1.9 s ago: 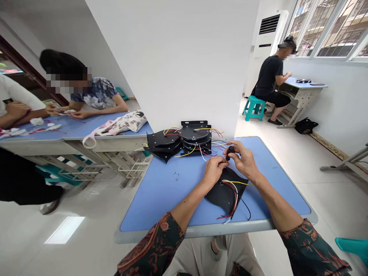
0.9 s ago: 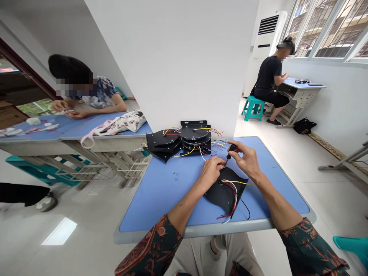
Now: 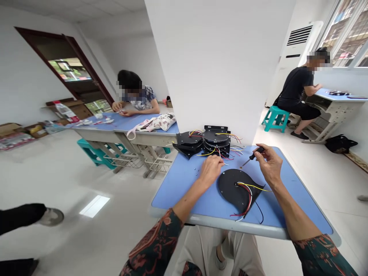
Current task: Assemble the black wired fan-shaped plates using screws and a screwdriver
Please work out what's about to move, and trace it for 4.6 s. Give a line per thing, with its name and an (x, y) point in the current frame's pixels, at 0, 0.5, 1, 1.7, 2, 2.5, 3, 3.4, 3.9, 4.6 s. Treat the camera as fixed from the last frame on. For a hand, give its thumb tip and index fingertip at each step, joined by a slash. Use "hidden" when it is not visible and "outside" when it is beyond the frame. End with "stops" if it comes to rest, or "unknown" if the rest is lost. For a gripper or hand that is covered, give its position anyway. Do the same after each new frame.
black-handled screwdriver: (252, 157) (251, 158) (252, 157) (250, 159) (247, 161) stops
left hand: (222, 164)/(223, 166) (193, 171)/(194, 171) (263, 226)/(249, 199) (228, 193)/(231, 197) (235, 167)/(238, 164) (234, 170)/(240, 168) (237, 170)/(242, 171) (239, 169)/(243, 172) stops
right hand: (255, 152)/(256, 145) (254, 152)/(256, 145) (255, 152)/(256, 145) (251, 154)/(250, 148) (248, 156)/(246, 151) (246, 157)/(244, 151) (242, 159)/(241, 157) (241, 159)/(239, 155) (243, 158)/(237, 151) (242, 158)/(240, 152)

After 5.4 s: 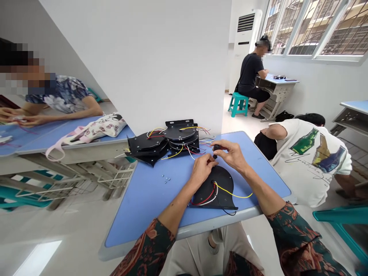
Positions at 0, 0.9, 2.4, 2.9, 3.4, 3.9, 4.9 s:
black-handled screwdriver: (216, 153) (218, 151) (223, 148) (227, 144) (244, 134) (249, 133) (219, 153)
black fan-shaped plate with wires: (215, 188) (215, 188) (215, 188) (215, 188) (222, 167) (229, 143) (229, 140)
left hand: (215, 162)/(214, 164) (214, 165)/(217, 165) (163, 177)/(165, 177) (203, 207)/(200, 190) (210, 180)/(214, 172) (231, 157)/(227, 153) (180, 142)/(182, 135)
right hand: (213, 150)/(210, 147) (220, 144)/(216, 138) (225, 140)/(225, 133) (230, 136)/(230, 130) (251, 127)/(253, 119) (257, 126)/(259, 119) (218, 147)/(215, 143)

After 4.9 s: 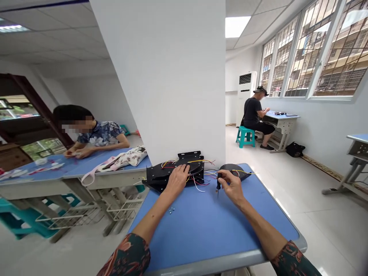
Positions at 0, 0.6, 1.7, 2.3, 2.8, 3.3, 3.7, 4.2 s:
black-handled screwdriver: (219, 183) (222, 181) (233, 174) (223, 179) (220, 180) (219, 183) stops
black fan-shaped plate with wires and bracket: (190, 163) (191, 164) (208, 204) (208, 208) stops
left hand: (187, 172)/(189, 166) (183, 169)/(189, 163) (196, 223)/(205, 213) (199, 229)/(202, 220) (215, 191)/(219, 188) (217, 195)/(221, 194) (221, 194)/(222, 195) (222, 196)/(222, 197)
right hand: (218, 178)/(216, 174) (223, 174)/(222, 168) (236, 164)/(236, 160) (224, 173)/(223, 167) (221, 176)/(218, 172) (218, 177)/(216, 173) (216, 178)/(217, 175) (216, 180)/(214, 176)

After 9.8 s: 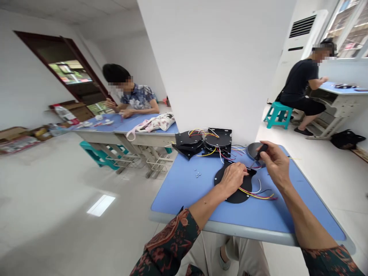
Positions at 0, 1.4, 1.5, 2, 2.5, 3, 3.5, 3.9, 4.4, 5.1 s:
black-handled screwdriver: (258, 156) (254, 159) (255, 160) (258, 164) (268, 185) (266, 186) (266, 185) (260, 181) (261, 180) (259, 176)
left hand: (246, 172)/(246, 174) (248, 193)/(249, 185) (243, 186)/(246, 186) (235, 204)/(239, 200) (245, 200)/(252, 196) (246, 200)/(252, 196) (245, 201)/(253, 197) (245, 183)/(252, 185) (257, 191)/(256, 189) (262, 191)/(252, 188)
right hand: (260, 152)/(259, 142) (255, 154)/(255, 146) (255, 154)/(255, 146) (258, 160)/(258, 151) (272, 181)/(272, 172) (269, 182)/(268, 172) (269, 181)/(269, 172) (261, 180)/(258, 170) (260, 179)/(259, 170) (254, 171)/(256, 166)

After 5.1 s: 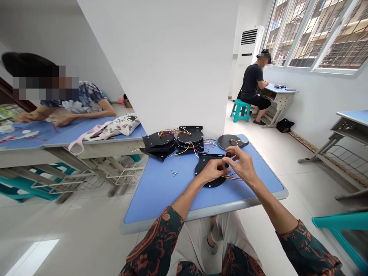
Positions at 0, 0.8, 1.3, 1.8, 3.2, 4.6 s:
black-handled screwdriver: (228, 159) (227, 161) (228, 161) hidden (232, 148) (229, 150)
left hand: (232, 172)/(224, 172) (229, 173)/(226, 172) (229, 171)/(225, 172) (229, 173)/(227, 172) (221, 170)/(224, 171) (175, 170)/(178, 170)

